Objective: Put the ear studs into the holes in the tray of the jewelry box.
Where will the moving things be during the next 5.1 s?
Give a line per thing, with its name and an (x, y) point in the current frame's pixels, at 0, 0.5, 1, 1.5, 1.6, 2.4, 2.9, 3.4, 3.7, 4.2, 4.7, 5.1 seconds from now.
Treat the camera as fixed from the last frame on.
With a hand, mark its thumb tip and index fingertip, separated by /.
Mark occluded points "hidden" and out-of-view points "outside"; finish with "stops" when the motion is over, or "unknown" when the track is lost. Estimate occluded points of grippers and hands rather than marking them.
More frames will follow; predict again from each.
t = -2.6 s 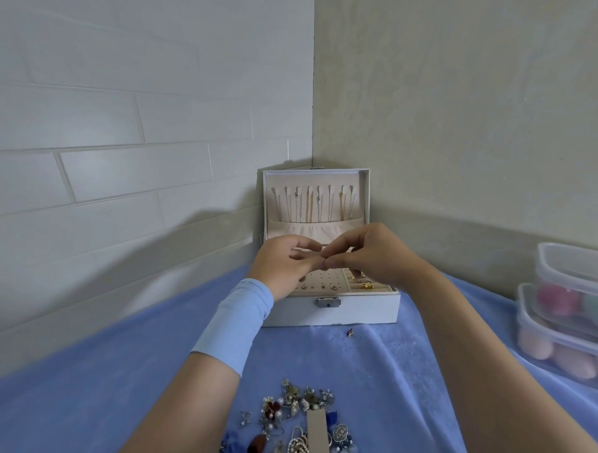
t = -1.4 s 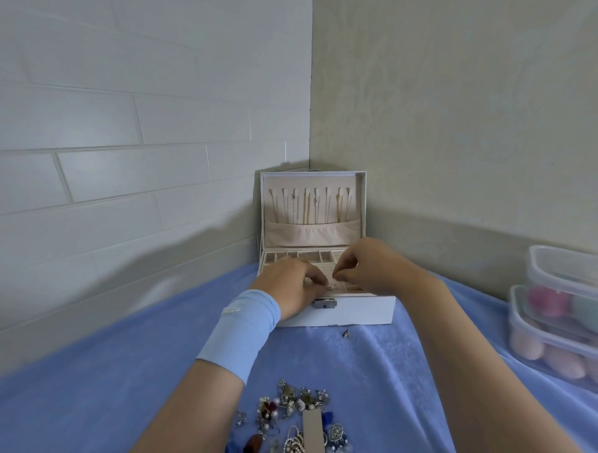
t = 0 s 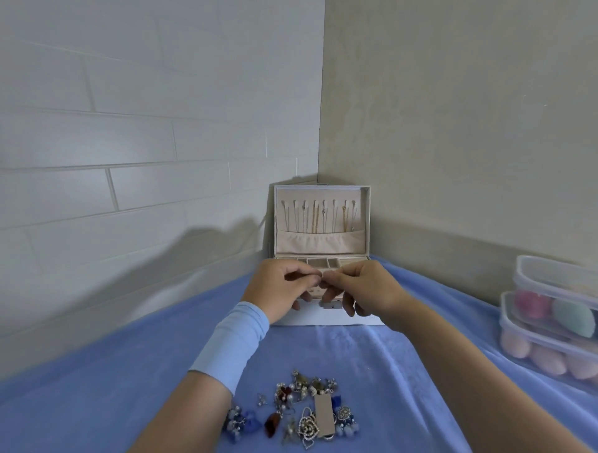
small red ear stud: (321, 277) (279, 251) (284, 252) (281, 276) (276, 275) (278, 279) stops
small silver ear stud: hidden hidden hidden hidden hidden hidden hidden (292, 365) (291, 352) (294, 280) (288, 269) (282, 279)
pearl and gold earring: hidden hidden hidden hidden hidden hidden (291, 401) (286, 393) (278, 364) (277, 279) (270, 253) (273, 255)
left hand: (314, 279)/(320, 279) (277, 253)/(281, 253) (282, 258)/(288, 259) (276, 278)/(280, 277) (274, 276)/(276, 273) (272, 278)/(280, 277) (278, 336)/(281, 339) (286, 394)/(291, 382) (279, 365)/(280, 361) (275, 278)/(280, 277) (266, 253)/(273, 249) (270, 255)/(278, 251)
right hand: (324, 271)/(323, 289) (282, 259)/(279, 253) (290, 254)/(282, 249) (288, 275)/(283, 276) (283, 275)/(279, 279) (283, 270)/(278, 276) (296, 353)/(281, 356) (297, 363)/(296, 362) (293, 354)/(292, 348) (300, 284)/(298, 280) (289, 270)/(287, 267) (286, 277)/(284, 278)

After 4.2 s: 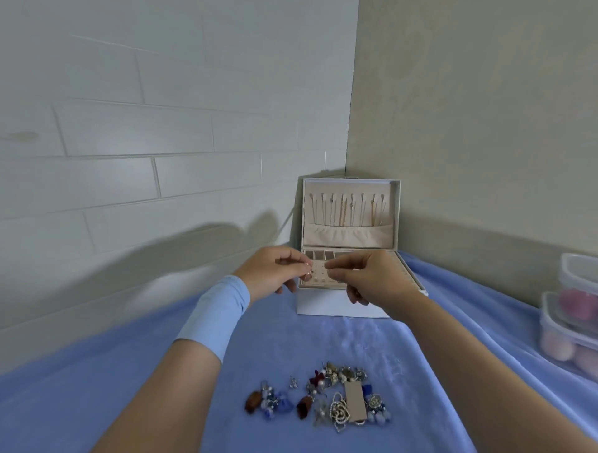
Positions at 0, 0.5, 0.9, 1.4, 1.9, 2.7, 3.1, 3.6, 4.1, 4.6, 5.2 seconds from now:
small silver ear stud: (327, 269) (319, 261) (313, 270) stops
pearl and gold earring: (309, 268) (301, 244) (304, 246) (306, 245) (321, 237) (313, 260) stops
small silver cluster earring: (293, 382) (293, 382) (293, 382) (293, 382) (293, 382) (293, 382) (293, 382) (293, 382) (286, 383) (281, 347) (325, 253)
amber drop earring: (253, 402) (253, 402) (253, 402) (253, 402) (253, 402) (253, 402) (253, 402) (253, 402) (253, 402) (255, 387) (294, 268)
left hand: (307, 266)/(312, 266) (298, 243)/(304, 240) (301, 246)/(309, 241) (309, 243)/(308, 244) (305, 244)/(315, 242) (310, 263)/(315, 258) (313, 264)/(311, 257) (306, 270)/(310, 269) (276, 382)/(279, 380) (265, 378)/(265, 374) (294, 259)/(300, 264)
right hand: (332, 274)/(329, 270) (319, 261)/(317, 258) (315, 267)/(313, 268) (308, 244)/(306, 242) (321, 238)/(321, 232) (313, 251)/(320, 255) (318, 250)/(315, 254) (312, 267)/(307, 273) (288, 393)/(280, 381) (289, 345)/(278, 349) (329, 256)/(325, 253)

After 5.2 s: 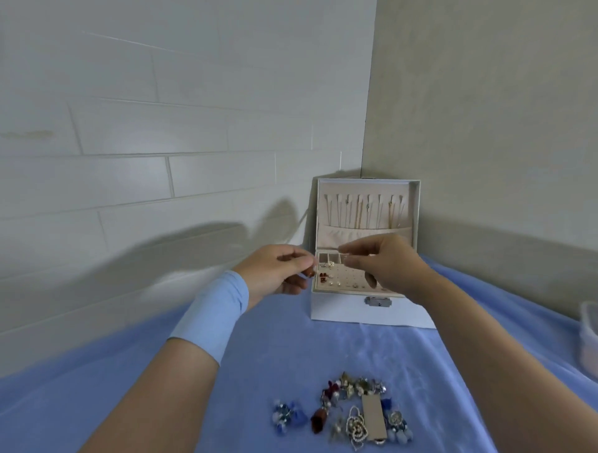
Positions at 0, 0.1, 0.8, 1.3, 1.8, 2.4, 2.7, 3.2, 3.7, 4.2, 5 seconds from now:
small silver cluster earring: (341, 255) (348, 250) (335, 266) stops
amber drop earring: (309, 271) (318, 258) (317, 252) (327, 242) (329, 238) (323, 256) stops
amber drop earring: (319, 420) (319, 420) (319, 420) (319, 420) (319, 420) (319, 420) (319, 420) (319, 420) (319, 417) (312, 371) (322, 249)
dark red bow earring: (331, 389) (331, 389) (331, 389) (331, 389) (331, 389) (331, 389) (331, 389) (331, 389) (327, 385) (322, 339) (344, 250)
left hand: (309, 261)/(316, 266) (318, 250)/(325, 249) (321, 235)/(324, 236) (332, 227)/(329, 238) (316, 244)/(321, 245) (308, 256)/(320, 252) (311, 256)/(323, 250) (314, 280)/(315, 279) (332, 411)/(315, 396) (312, 371)/(318, 372) (320, 234)/(326, 243)
right hand: (346, 259)/(342, 255) (348, 252)/(349, 250) (335, 261)/(339, 263) (329, 244)/(328, 235) (330, 236)/(325, 230) (322, 256)/(318, 252) (320, 251)/(319, 254) (320, 290)/(327, 299) (329, 389)/(318, 381) (328, 340)/(314, 336) (349, 248)/(344, 246)

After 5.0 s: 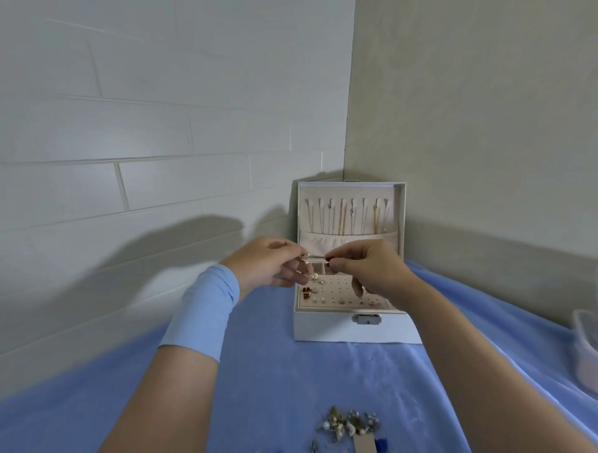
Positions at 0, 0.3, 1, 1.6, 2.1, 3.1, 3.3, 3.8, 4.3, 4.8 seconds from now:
amber drop earring: (304, 265) (301, 266) (308, 264) (310, 240) (301, 253) (305, 264) stops
dark red bow earring: (328, 264) (322, 280) (322, 290) stops
left hand: (301, 249)/(308, 258) (299, 251)/(307, 257) (306, 255)/(312, 250) (293, 236)/(301, 242) (293, 268)/(301, 272) (297, 268)/(308, 264) (295, 270)/(306, 271) (297, 270)/(305, 268) (298, 263)/(298, 254) (288, 350)/(289, 355)
right hand: (333, 262)/(328, 260) (321, 281)/(323, 279) (328, 271)/(321, 273) (316, 240)/(310, 235) (303, 267)/(296, 252) (309, 257)/(303, 251) (310, 263)/(302, 259) (309, 254)/(303, 258) (312, 259)/(303, 265) (299, 358)/(290, 355)

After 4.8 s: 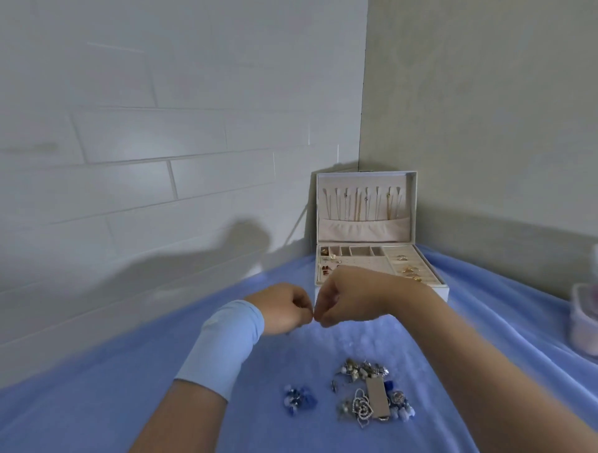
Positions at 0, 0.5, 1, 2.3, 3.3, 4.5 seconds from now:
blue bow beaded earring: (299, 400) (305, 388) (338, 349) (330, 218) (332, 223) (346, 250)
blue bow beaded earring: (397, 401) (397, 401) (397, 401) (353, 232) (336, 252) (336, 252)
left hand: (310, 315)/(312, 319) (308, 395)/(304, 390) (338, 352)/(345, 359) (333, 222)/(337, 217) (336, 220)/(334, 219) (328, 238)/(342, 240)
right hand: (320, 321)/(312, 319) (308, 412)/(308, 387) (379, 383)/(384, 371) (356, 232)/(359, 230) (339, 226)/(331, 225) (344, 242)/(353, 250)

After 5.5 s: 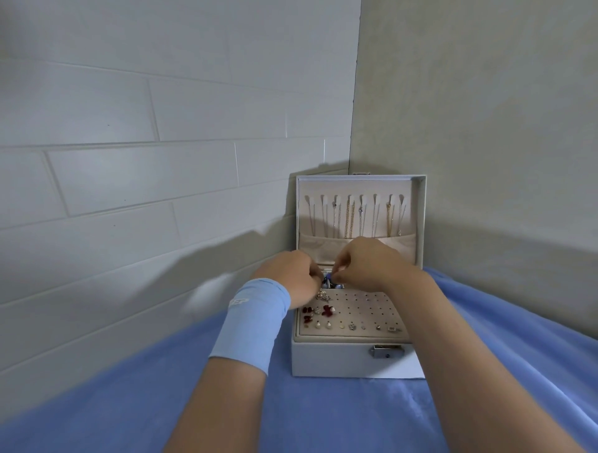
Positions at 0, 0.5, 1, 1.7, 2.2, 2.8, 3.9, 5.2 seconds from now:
tiny silver ear stud: hidden hidden outside (343, 432) (343, 430) (347, 298) hidden hidden
tiny silver ear stud: hidden hidden hidden outside (323, 427) (335, 290) (345, 275) (351, 311)
left hand: (313, 276)/(325, 282) (310, 289)/(320, 288) outside outside (315, 431)/(323, 425) (331, 294)/(339, 288) (339, 268)/(344, 280) (347, 313)/(346, 306)
right hand: (328, 276)/(332, 279) (327, 285)/(332, 297) outside (350, 443)/(349, 443) (353, 439)/(347, 426) (351, 299)/(344, 295) (348, 278)/(343, 280) (359, 303)/(354, 309)

